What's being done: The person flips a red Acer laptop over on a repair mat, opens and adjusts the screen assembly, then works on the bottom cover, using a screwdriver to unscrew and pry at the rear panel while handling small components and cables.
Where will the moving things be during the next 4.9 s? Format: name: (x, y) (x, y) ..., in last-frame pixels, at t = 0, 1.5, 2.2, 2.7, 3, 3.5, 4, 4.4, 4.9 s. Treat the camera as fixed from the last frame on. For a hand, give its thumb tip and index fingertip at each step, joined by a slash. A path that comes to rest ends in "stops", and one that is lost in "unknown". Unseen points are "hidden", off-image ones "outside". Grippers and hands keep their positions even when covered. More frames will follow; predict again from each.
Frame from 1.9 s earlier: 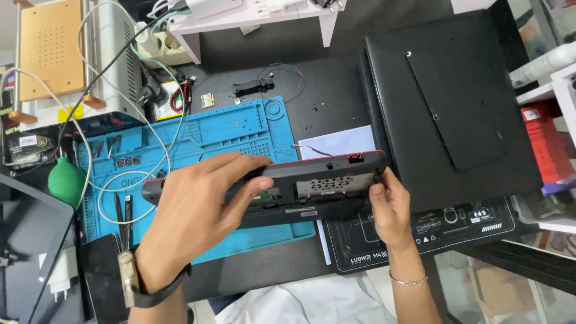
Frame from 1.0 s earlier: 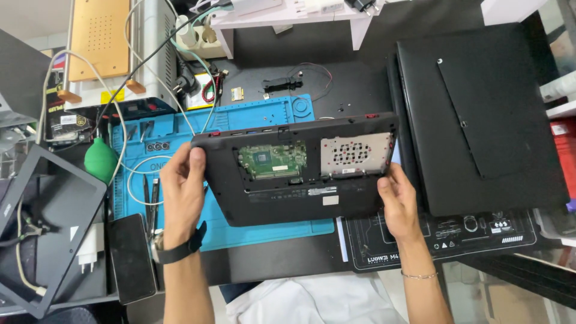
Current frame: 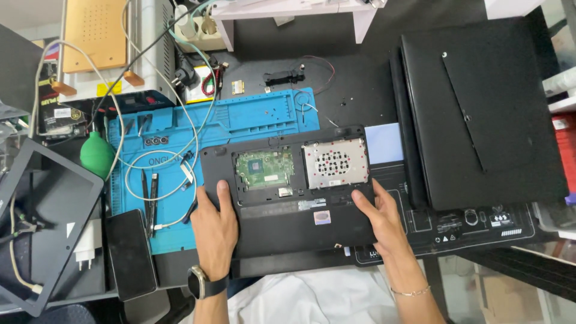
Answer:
red Acer laptop: (290, 192) (280, 204) (305, 206) (308, 195) (313, 195) (313, 186) (319, 185) (314, 179) (306, 170)
right hand: (355, 194)/(350, 178) (231, 302)/(224, 254) (325, 241)/(344, 200) (376, 207)/(388, 193) (397, 203)/(390, 195) (414, 198)/(401, 183) (389, 170)/(396, 148) (388, 140)/(389, 128) (381, 101)/(387, 97)

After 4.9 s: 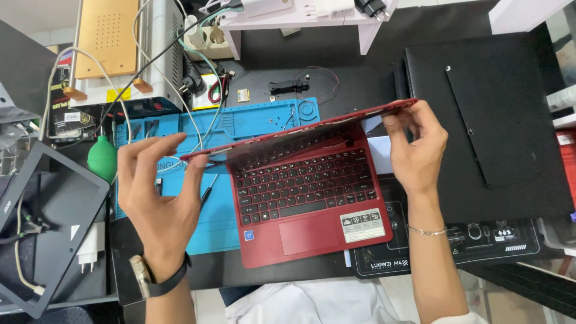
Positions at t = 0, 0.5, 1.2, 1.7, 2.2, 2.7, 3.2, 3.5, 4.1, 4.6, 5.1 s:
red Acer laptop: (306, 180) (301, 169) (297, 159) (294, 156) (296, 154) (296, 155) (295, 153) (297, 153) stops
left hand: (207, 158)/(186, 141) (215, 154)/(205, 147) (208, 113)/(191, 109) (214, 115)/(193, 125) (225, 160)/(215, 146) (222, 168)/(214, 149) (218, 163)/(213, 153) (220, 161)/(217, 158) (213, 160)/(210, 159) (200, 156)/(212, 165) (194, 168)/(201, 176)
right hand: (382, 114)/(388, 110) (377, 93)/(382, 91) (342, 111)/(354, 92) (341, 108)/(351, 94) (341, 107)/(351, 92) (331, 124)/(341, 94) (332, 118)/(342, 92) (333, 121)/(345, 94) (338, 124)/(350, 99) stops

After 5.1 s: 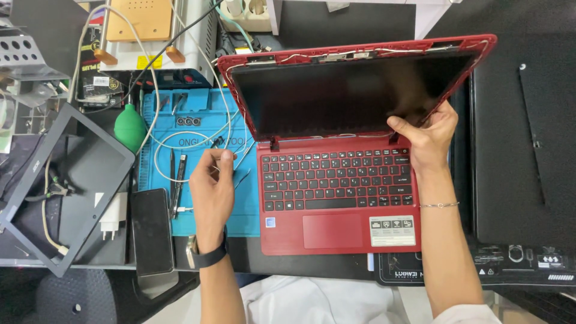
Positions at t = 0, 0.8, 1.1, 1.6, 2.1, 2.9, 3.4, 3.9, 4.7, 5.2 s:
left hand: (227, 151)/(231, 159) (262, 197)/(255, 207) (260, 181)/(251, 175) (260, 157)/(249, 146) (255, 148)/(248, 145) (258, 153)/(254, 138) (251, 162)/(251, 136) (253, 155)/(250, 131) (257, 156)/(256, 132) (258, 154)/(257, 136)
right hand: (387, 119)/(407, 93) (389, 117)/(408, 89) (388, 116)/(407, 89) (387, 118)/(406, 90) (386, 119)/(404, 90) (386, 118)/(403, 89) (385, 115)/(402, 84) stops

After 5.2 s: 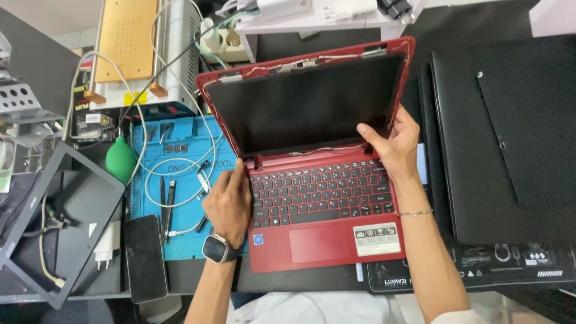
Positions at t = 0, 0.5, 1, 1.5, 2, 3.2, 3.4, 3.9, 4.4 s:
left hand: (244, 177)/(241, 160) (243, 171)/(237, 163) (248, 179)/(242, 165) (241, 171)/(235, 165) (238, 166)/(234, 163) (243, 184)/(241, 165) (240, 175)/(238, 166) (239, 167)/(236, 162) (240, 179)/(239, 158)

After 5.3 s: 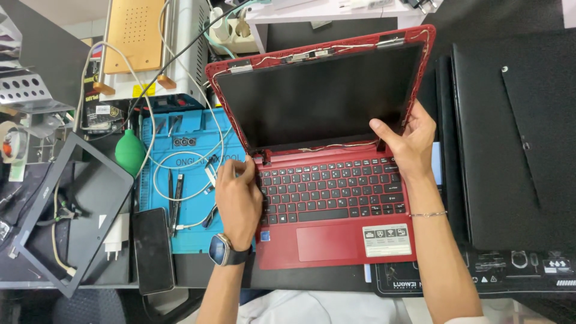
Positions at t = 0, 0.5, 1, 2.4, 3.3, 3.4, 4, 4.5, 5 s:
left hand: (249, 179)/(252, 155) (262, 184)/(253, 158) (264, 176)/(257, 158) (264, 163)/(262, 157) (323, 239)/(318, 217) (326, 248)/(324, 228) (276, 216)/(273, 184) (258, 186)/(263, 163) (252, 175)/(253, 169)

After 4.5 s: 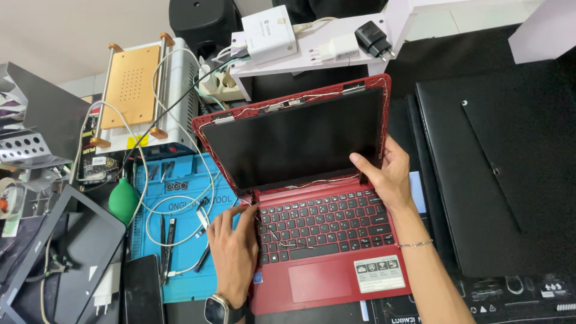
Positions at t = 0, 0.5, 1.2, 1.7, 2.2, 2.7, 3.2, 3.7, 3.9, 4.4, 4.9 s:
black screen bezel frame: (63, 264) (63, 264) (63, 264) (63, 264) (63, 264) (63, 264) (42, 287) (175, 188) (261, 155) (296, 148) (293, 144)
left hand: (250, 227)/(253, 205) (244, 217)/(244, 212) (235, 227)/(238, 217) (221, 255)/(237, 232) (230, 249)/(238, 234) (171, 289)/(168, 275) (85, 307)/(71, 298) (214, 271)/(204, 253) (278, 223)/(278, 207) (306, 204)/(308, 187) (285, 215)/(298, 188)
right hand: (352, 156)/(358, 133) (351, 158)/(357, 131) (367, 153)/(368, 133) (395, 156)/(408, 131) (488, 185)/(548, 163) (411, 157)/(426, 134) (376, 154)/(377, 146) (382, 123)/(376, 119) (383, 121)/(368, 122) (380, 130)/(380, 146) (391, 131)/(412, 107)

